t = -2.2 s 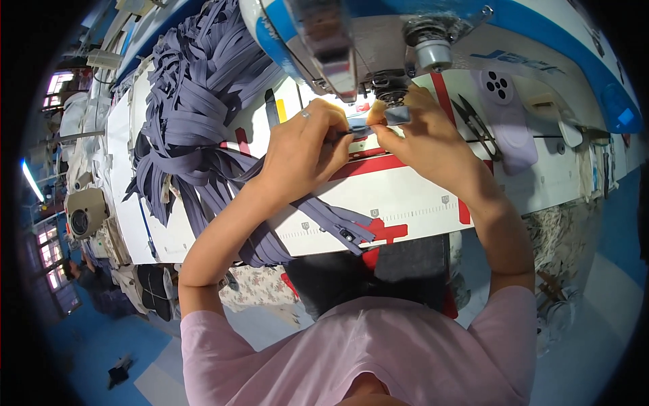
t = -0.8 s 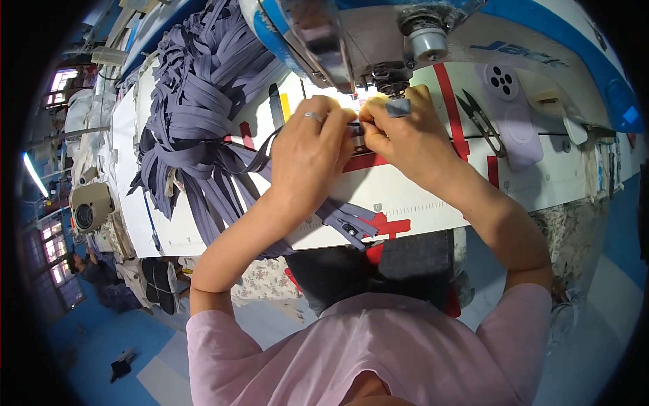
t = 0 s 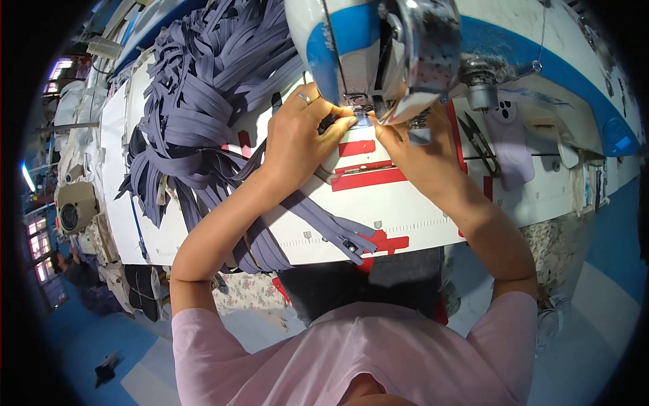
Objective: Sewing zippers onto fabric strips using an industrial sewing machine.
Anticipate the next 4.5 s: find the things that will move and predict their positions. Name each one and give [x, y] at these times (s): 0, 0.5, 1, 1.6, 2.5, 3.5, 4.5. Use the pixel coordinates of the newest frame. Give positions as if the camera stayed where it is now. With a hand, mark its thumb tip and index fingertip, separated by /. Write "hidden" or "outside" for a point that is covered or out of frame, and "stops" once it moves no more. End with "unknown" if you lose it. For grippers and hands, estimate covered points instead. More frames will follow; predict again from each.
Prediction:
gray-purple zipper: [350, 120] [344, 117] [338, 113] [336, 111] [335, 110] [320, 114] hidden
gray-purple zipper: [327, 223] [327, 223] [327, 223] [327, 223] [327, 223] [327, 223] [330, 146]
left hand: [348, 124]/[341, 117] [347, 121]/[340, 109] [342, 119]/[336, 101] [340, 119]/[334, 97] [337, 118]/[331, 95] [297, 119]/[291, 112] [323, 161]/[315, 156]
right hand: [389, 130]/[388, 121] [378, 134]/[387, 128] [392, 135]/[390, 125] [391, 140]/[387, 131] [389, 130]/[388, 124] [403, 194]/[398, 198] [394, 141]/[400, 137]

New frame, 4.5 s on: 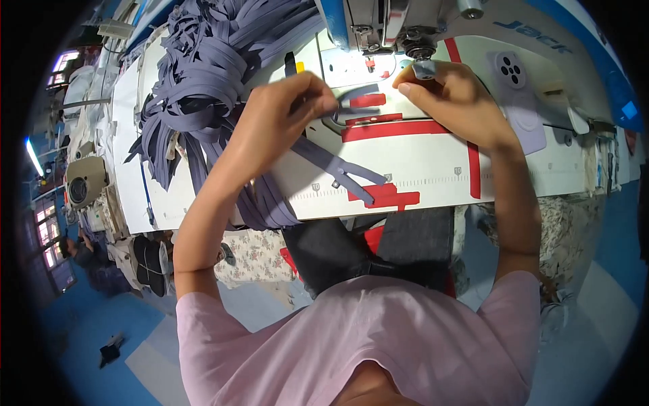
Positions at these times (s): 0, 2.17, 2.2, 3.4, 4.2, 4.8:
gray-purple zipper: [340, 104] [370, 85] [369, 85] [361, 80] [342, 77] [342, 75]
left hand: [332, 114]/[325, 109] [360, 95]/[353, 84] [361, 97]/[353, 86] [354, 83]/[347, 71] [346, 85]/[340, 70] [347, 83]/[342, 67]
right hand: [404, 96]/[409, 95] [384, 93]/[387, 81] [384, 93]/[387, 81] [404, 91]/[385, 67] [393, 94]/[391, 82] [394, 92]/[385, 68]

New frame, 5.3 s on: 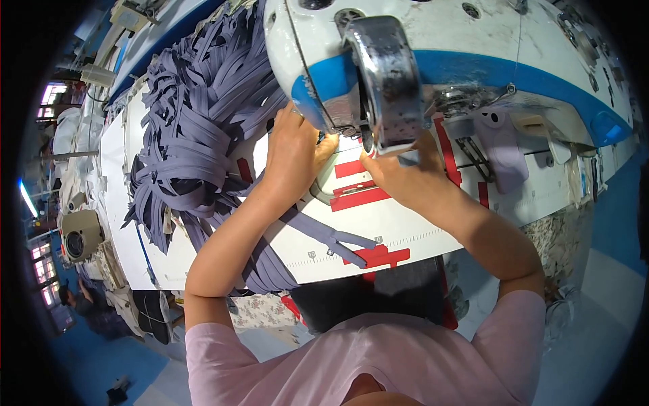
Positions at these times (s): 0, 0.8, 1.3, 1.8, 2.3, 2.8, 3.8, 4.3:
gray-purple zipper: [322, 232] [322, 232] [322, 232] [322, 232] [324, 232] [326, 211] [345, 157] [353, 149]
left hand: [328, 141]/[324, 123] [330, 140]/[324, 123] [339, 145]/[328, 126] [303, 146]/[295, 134] [301, 234]/[311, 214] [316, 217]/[326, 204] [338, 165]/[335, 156] [342, 157]/[338, 151]
right hand: [375, 155]/[367, 134] [377, 149]/[373, 135] [375, 147]/[373, 138] [384, 148]/[390, 143] [379, 144]/[373, 134] [378, 140]/[382, 140] [363, 160]/[365, 153] [371, 156]/[383, 151]

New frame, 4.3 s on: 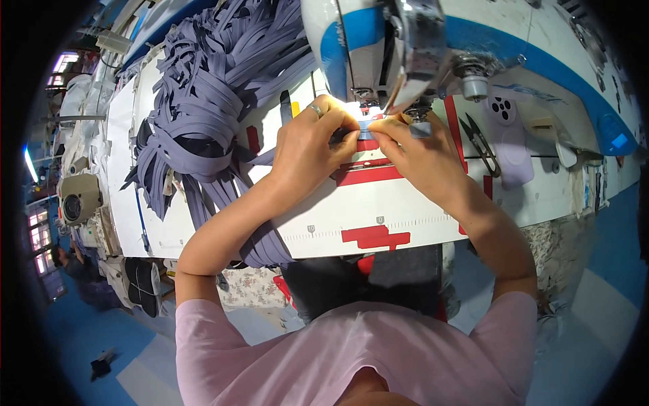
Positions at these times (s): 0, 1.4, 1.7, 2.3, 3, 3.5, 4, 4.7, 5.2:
gray-purple zipper: [363, 129] [341, 112] [336, 112] [330, 112] [329, 112] [329, 112] [335, 115] [217, 93] hidden
left hand: [351, 135]/[347, 129] [348, 115]/[337, 103] [345, 116]/[339, 103] [342, 118]/[337, 104] [340, 118]/[341, 99] [342, 117]/[341, 97] [349, 122]/[341, 105] [220, 79]/[218, 75] [240, 246]/[224, 235]
right hand: [380, 136]/[392, 133] [385, 128]/[389, 123] [394, 133]/[392, 127] [392, 138]/[402, 142] [382, 137]/[395, 141] [386, 136]/[396, 139] [381, 129]/[392, 133] [400, 127]/[391, 114] [318, 213]/[320, 193]

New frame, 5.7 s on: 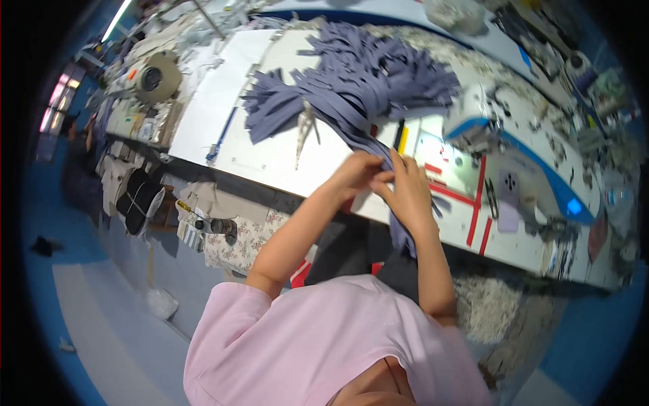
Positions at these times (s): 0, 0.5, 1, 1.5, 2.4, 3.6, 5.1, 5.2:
bunch of gray-purple zippers: [380, 157] [400, 166] [378, 151] [403, 173] [407, 173] [410, 178] stops
gray-purple zipper: hidden hidden hidden hidden [432, 176] [438, 163] [423, 154] [423, 154]
left hand: [381, 157]/[386, 164] [399, 150]/[390, 144] [368, 107]/[367, 102] [395, 167]/[403, 158] [423, 170]/[419, 168] [431, 165]/[433, 159] [429, 154]/[428, 144] [429, 154]/[429, 144]
right hand: [378, 178]/[393, 152] [406, 184]/[407, 158] [419, 192]/[418, 163] [427, 213]/[438, 190] [442, 183]/[442, 176] [443, 170]/[448, 168] [438, 170]/[446, 156] [439, 171]/[446, 156]

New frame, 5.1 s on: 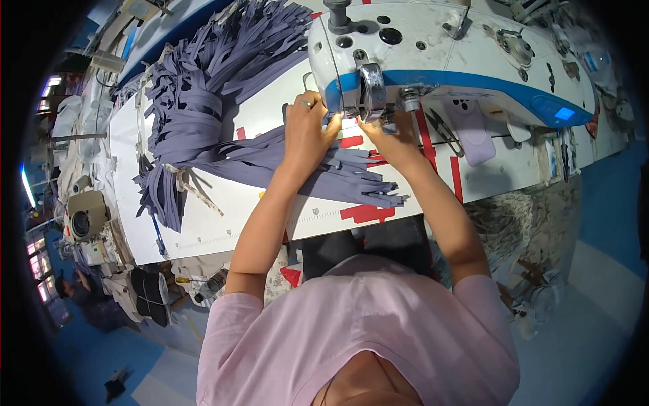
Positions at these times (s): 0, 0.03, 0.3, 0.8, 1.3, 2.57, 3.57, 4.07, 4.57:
gray-purple zipper: [333, 118] [333, 117] [335, 117] [327, 120] [332, 118] [330, 119] [358, 106] [363, 101] [297, 105]
left hand: [337, 118]/[328, 109] [337, 118]/[329, 108] [335, 119]/[327, 111] [332, 119]/[323, 112] [337, 119]/[331, 108] [336, 120]/[329, 110] [349, 118]/[338, 104] [354, 116]/[338, 108] [296, 103]/[293, 103]
right hand: [366, 118]/[363, 100] [367, 118]/[363, 100] [357, 122]/[363, 101] [356, 127]/[365, 105] [365, 126]/[367, 107] [362, 129]/[368, 111] [387, 120]/[389, 104] [397, 108]/[395, 101] [398, 112]/[387, 104]

